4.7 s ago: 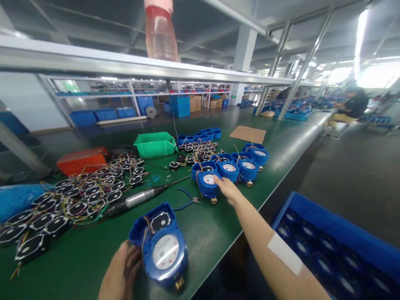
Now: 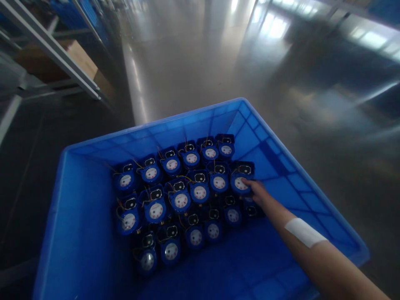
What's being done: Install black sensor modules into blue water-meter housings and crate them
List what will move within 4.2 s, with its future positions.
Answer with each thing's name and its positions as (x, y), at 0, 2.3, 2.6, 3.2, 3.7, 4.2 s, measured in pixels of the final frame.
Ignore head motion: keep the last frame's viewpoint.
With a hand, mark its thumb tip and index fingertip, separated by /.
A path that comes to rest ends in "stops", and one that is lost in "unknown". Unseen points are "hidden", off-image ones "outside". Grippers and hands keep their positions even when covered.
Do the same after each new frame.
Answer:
blue water meter: (242, 179) hidden hidden (233, 176) stops

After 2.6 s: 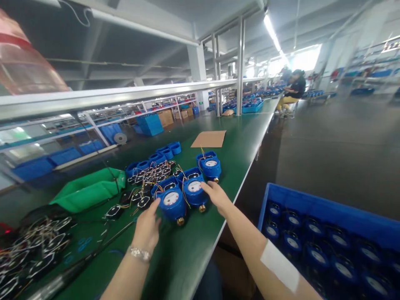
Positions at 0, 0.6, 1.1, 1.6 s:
blue water meter: (171, 200) (176, 219) (304, 221) (292, 243)
blue water meter: (194, 188) (214, 204) (366, 229) (323, 246)
left hand: (161, 198)/(157, 200) (180, 216)/(180, 211) (299, 221)/(289, 213) (289, 244)/(290, 244)
right hand: (202, 185)/(205, 183) (209, 195)/(206, 199) (346, 225)/(329, 219) (321, 252)/(315, 250)

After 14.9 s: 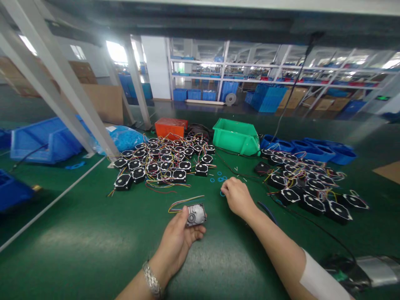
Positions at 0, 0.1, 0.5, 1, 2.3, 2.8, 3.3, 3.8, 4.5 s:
small blue sealing ring: (223, 193) (212, 202) (194, 216) hidden hidden hidden hidden hidden hidden
left hand: (190, 206)/(198, 211) (191, 207)/(199, 211) (193, 208)/(201, 210) (197, 210)/(199, 210) (197, 211)/(200, 212) (200, 221)/(199, 207) (201, 228)/(202, 214) (201, 226)/(200, 213) (195, 215)/(187, 205)
right hand: (222, 190)/(223, 192) (213, 196)/(214, 198) (199, 202)/(197, 203) (230, 172)/(235, 169) (248, 215)/(244, 206) (234, 199)/(233, 200) (212, 214)/(207, 211) (209, 218)/(208, 221) (221, 203)/(219, 198)

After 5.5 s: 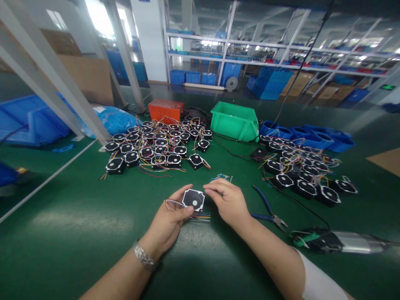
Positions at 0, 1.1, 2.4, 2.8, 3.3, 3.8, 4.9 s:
black sensor module with wires: (193, 201) (195, 202) (198, 213) (202, 222) (204, 228) (201, 230) (190, 209)
left hand: (196, 207)/(192, 185) (194, 205)/(189, 192) (196, 206)/(191, 198) (202, 215)/(195, 207) (203, 216)/(192, 217) (203, 218)/(192, 216) (189, 198)/(181, 203)
right hand: (206, 188)/(201, 188) (233, 178)/(234, 180) (233, 182)/(229, 178) (229, 183)/(230, 185) (197, 204)/(195, 203) (200, 209)/(197, 212) (204, 193)/(202, 191)

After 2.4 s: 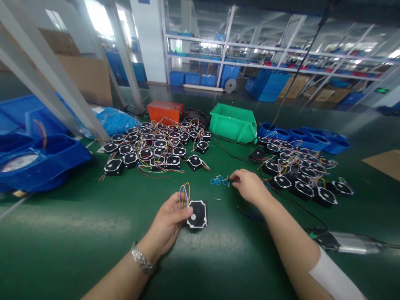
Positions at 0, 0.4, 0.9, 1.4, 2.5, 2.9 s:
black sensor module with wires: (197, 214) (201, 223) (202, 229) (200, 232) (188, 211) (190, 209)
left hand: (195, 208)/(190, 199) (201, 216)/(193, 209) (201, 218)/(191, 218) (201, 220)/(191, 218) (188, 199)/(180, 205) (188, 199)/(181, 204)
right hand: (232, 183)/(228, 179) (228, 184)/(229, 186) (196, 205)/(194, 204) (199, 210)/(196, 214) (203, 195)/(201, 193) (200, 194)/(199, 195)

